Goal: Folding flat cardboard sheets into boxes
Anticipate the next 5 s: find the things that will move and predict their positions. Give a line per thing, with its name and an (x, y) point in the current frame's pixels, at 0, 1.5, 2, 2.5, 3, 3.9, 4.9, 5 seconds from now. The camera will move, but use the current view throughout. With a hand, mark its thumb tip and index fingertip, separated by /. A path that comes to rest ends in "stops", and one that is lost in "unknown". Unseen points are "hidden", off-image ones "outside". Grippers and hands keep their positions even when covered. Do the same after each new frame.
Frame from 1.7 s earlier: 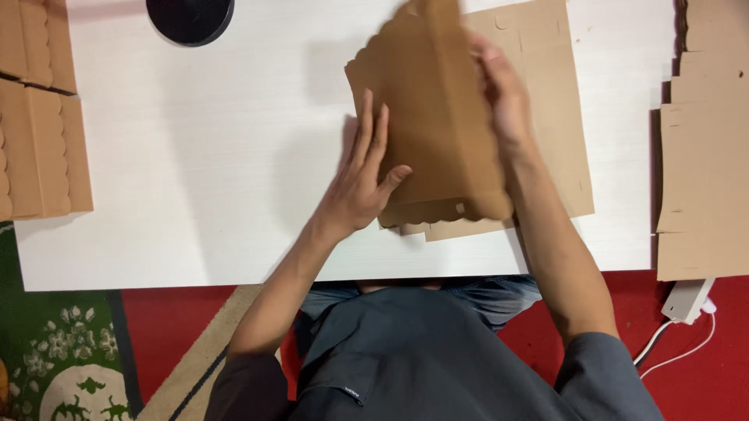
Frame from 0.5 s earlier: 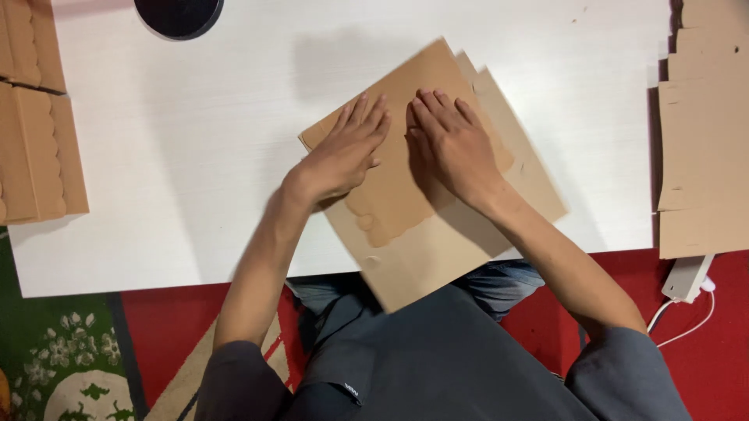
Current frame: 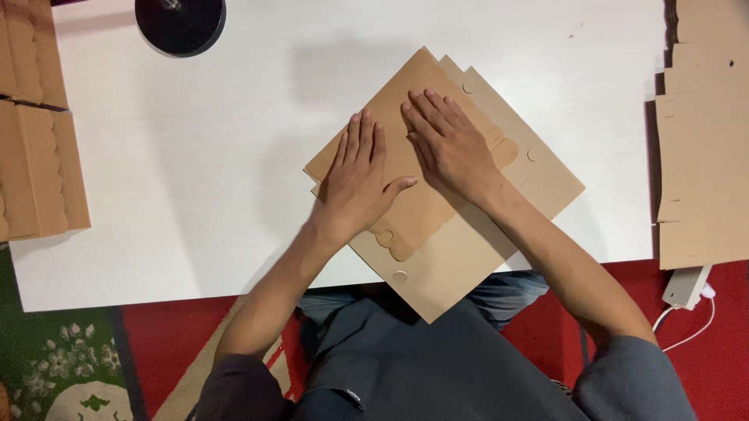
flat brown cardboard box blank with scalloped edges: (435, 181) (374, 88) (343, 141) (332, 143) (327, 140) (330, 140) (346, 95) (357, 101)
left hand: (413, 176)/(380, 126) (375, 131)/(366, 95) (409, 176)/(366, 159) (415, 106)/(422, 63) (409, 101)/(430, 66) (409, 108)/(430, 66) (413, 184)/(400, 125) (412, 198)/(411, 143)
right hand: (409, 142)/(402, 108) (368, 199)/(367, 164) (426, 148)/(435, 113) (425, 133)/(425, 104) (428, 188)/(431, 157) (432, 185)/(433, 155) (450, 172)/(451, 158) (445, 183)/(446, 169)

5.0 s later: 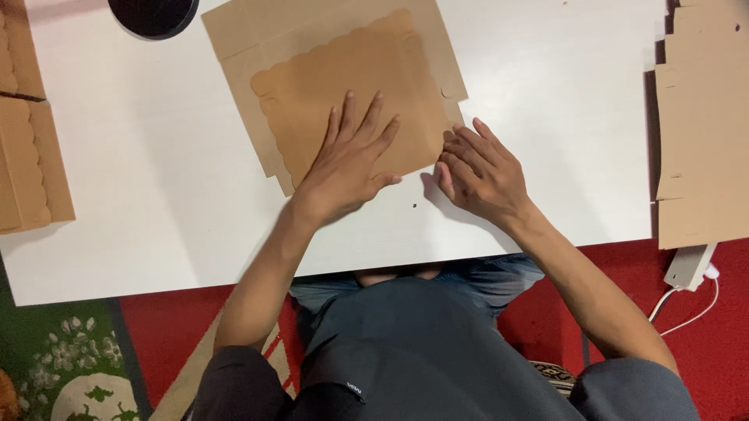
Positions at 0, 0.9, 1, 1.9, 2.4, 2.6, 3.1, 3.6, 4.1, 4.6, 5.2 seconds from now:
flat brown cardboard box blank with scalloped edges: (339, 80) (386, 59) (389, 60) (382, 54) (384, 52) (381, 54) (379, 57) (378, 52) (380, 54) (374, 47) (382, 36)
left hand: (401, 181)/(398, 123) (355, 172)/(321, 139) (364, 174)/(326, 141) (409, 183)/(386, 142) (392, 172)/(375, 134) (385, 175)/(374, 133) (378, 175)/(374, 136) (368, 175)/(370, 135) (391, 180)/(382, 141) (382, 185)/(373, 148) (393, 152)/(388, 117)
right hand: (434, 163)/(434, 149) (424, 125)/(417, 102) (426, 124)/(417, 102) (424, 123)/(417, 97) (385, 141)/(375, 115) (386, 134)/(387, 101) (438, 123)/(515, 63) (436, 131)/(512, 65) (400, 166)/(381, 132) (381, 168)/(367, 138) (411, 132)/(411, 100)

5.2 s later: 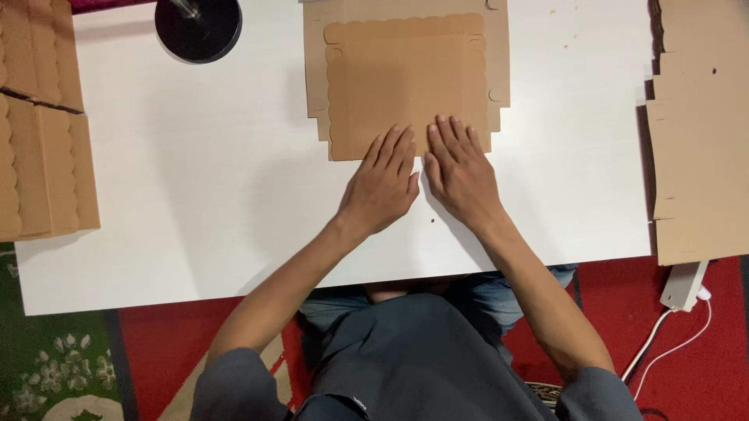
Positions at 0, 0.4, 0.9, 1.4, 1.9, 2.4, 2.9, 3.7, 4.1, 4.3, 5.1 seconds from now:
left hand: (413, 173)/(410, 140) (400, 143)/(400, 115) (403, 139)/(401, 113) (403, 140)/(401, 115) (402, 139)/(399, 115) (414, 141)/(406, 113) (388, 149)/(365, 105) (412, 144)/(408, 104) (412, 143)/(409, 103) (412, 145)/(405, 100) (414, 150)/(422, 119)
right hand: (429, 155)/(429, 126) (420, 144)/(416, 114) (418, 165)/(430, 128) (409, 170)/(418, 135) (418, 171)/(429, 140) (457, 158)/(466, 131) (466, 158)/(466, 131) (435, 167)/(431, 139) (429, 170)/(434, 138) (439, 170)/(439, 141) (462, 162)/(460, 135)

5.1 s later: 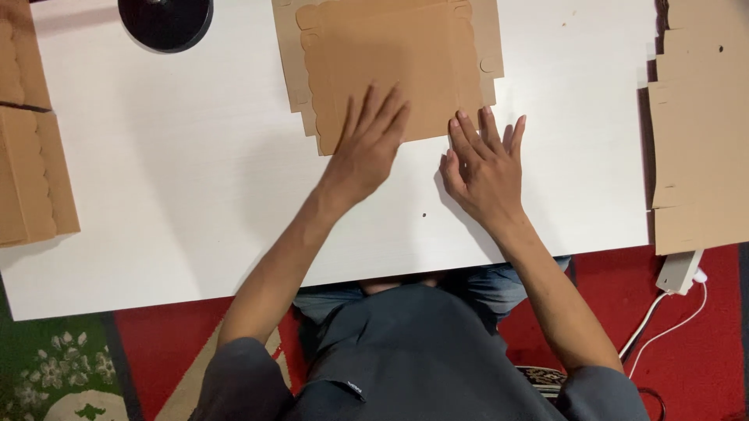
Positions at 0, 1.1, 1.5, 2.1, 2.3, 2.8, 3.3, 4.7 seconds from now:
left hand: (402, 139)/(409, 106) (414, 186)/(417, 141) (345, 192)/(339, 152) (362, 192)/(361, 149) (356, 193)/(354, 151) (346, 188)/(354, 152) (347, 187)/(355, 150) (355, 177)/(355, 152)
right hand: (453, 151)/(450, 121) (448, 154)/(448, 118) (448, 156)/(446, 119) (448, 155)/(446, 119) (417, 164)/(419, 125) (456, 165)/(449, 129) (390, 180)/(377, 146) (403, 176)/(391, 141)

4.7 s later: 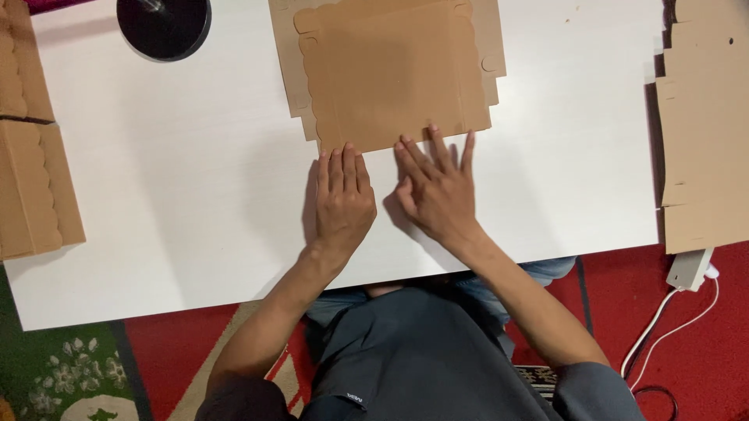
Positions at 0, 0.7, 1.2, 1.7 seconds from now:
left hand: (359, 181)/(359, 156) (355, 180)/(358, 155) (442, 186)/(449, 150) (340, 200)/(341, 163)
right hand: (408, 179)/(395, 144) (394, 175)/(379, 143) (460, 158)/(446, 126) (462, 160)/(445, 130)

